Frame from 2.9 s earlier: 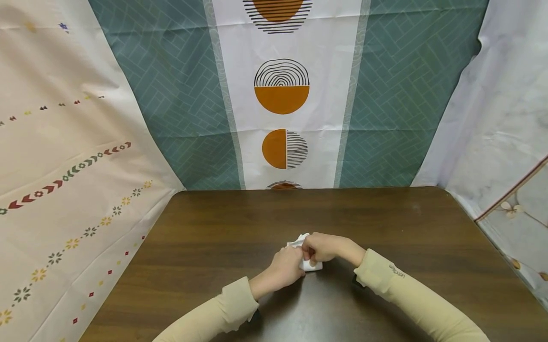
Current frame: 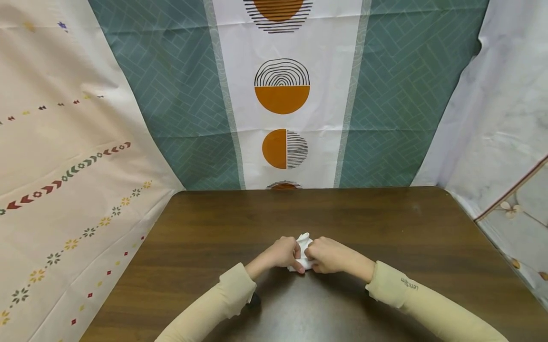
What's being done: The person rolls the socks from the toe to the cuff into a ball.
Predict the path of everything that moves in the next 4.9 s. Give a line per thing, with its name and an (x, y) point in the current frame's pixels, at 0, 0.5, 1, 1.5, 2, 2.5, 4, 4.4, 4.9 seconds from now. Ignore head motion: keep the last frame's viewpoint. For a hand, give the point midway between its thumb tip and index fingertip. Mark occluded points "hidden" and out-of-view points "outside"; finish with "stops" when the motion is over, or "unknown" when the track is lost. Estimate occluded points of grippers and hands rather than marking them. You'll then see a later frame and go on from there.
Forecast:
left hand: (298, 268) (299, 268) (298, 267) (300, 263) (299, 264) (302, 264) (303, 253) stops
right hand: (314, 265) (313, 263) (310, 260) (311, 257) (311, 255) (309, 251) (308, 245) (312, 250) (310, 261)

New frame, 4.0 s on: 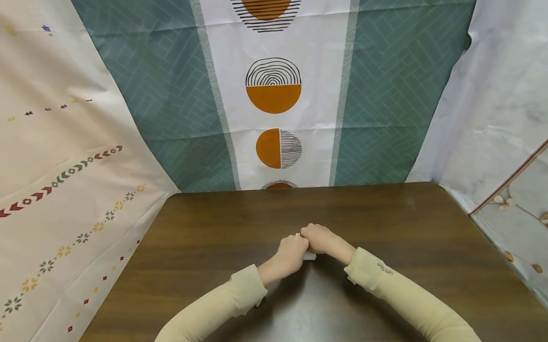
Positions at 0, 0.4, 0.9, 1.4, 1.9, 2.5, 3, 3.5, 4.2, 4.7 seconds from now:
white socks: (307, 255) (307, 252) (304, 250) (301, 249) (300, 248) (299, 246) (299, 247) (299, 248) (301, 251) (301, 254)
right hand: (303, 245) (306, 250) (305, 260) (303, 256) (304, 256) (304, 255) (304, 254) (304, 254) (300, 250) (303, 255)

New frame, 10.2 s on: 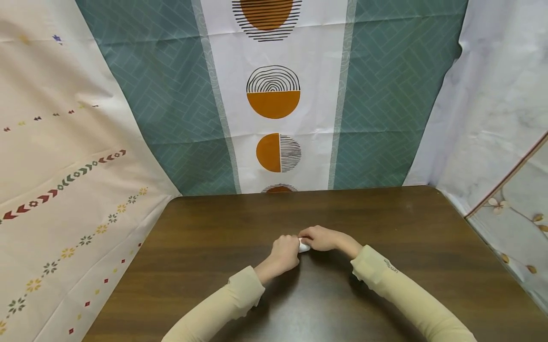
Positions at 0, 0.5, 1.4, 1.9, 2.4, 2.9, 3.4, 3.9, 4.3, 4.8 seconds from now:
white socks: (303, 246) (301, 252) (298, 236) (295, 223) (292, 223) (293, 230) (295, 235) (296, 236) (297, 232) (298, 239)
left hand: (292, 253) (292, 254) (292, 240) (291, 218) (292, 215) (294, 221) (298, 227) (296, 228) (293, 224) (299, 237)
right hand: (298, 243) (290, 246) (298, 231) (295, 228) (292, 232) (296, 218) (297, 224) (300, 221) (305, 222) (302, 219)

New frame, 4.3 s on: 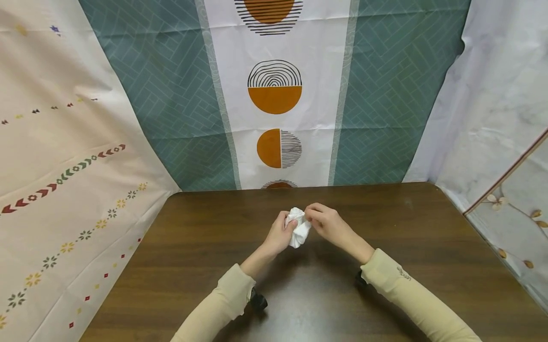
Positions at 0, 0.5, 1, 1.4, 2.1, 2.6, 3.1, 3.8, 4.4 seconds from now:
white socks: (298, 228) (299, 235) (302, 241) (299, 230) (292, 228) (290, 225) (289, 218) (300, 217) (304, 227)
left hand: (294, 220) (300, 233) (302, 229) (297, 221) (292, 219) (286, 213) (283, 211) (290, 218) (302, 227)
right hand: (307, 218) (303, 215) (303, 227) (302, 214) (300, 225) (290, 234) (294, 225) (312, 216) (312, 218)

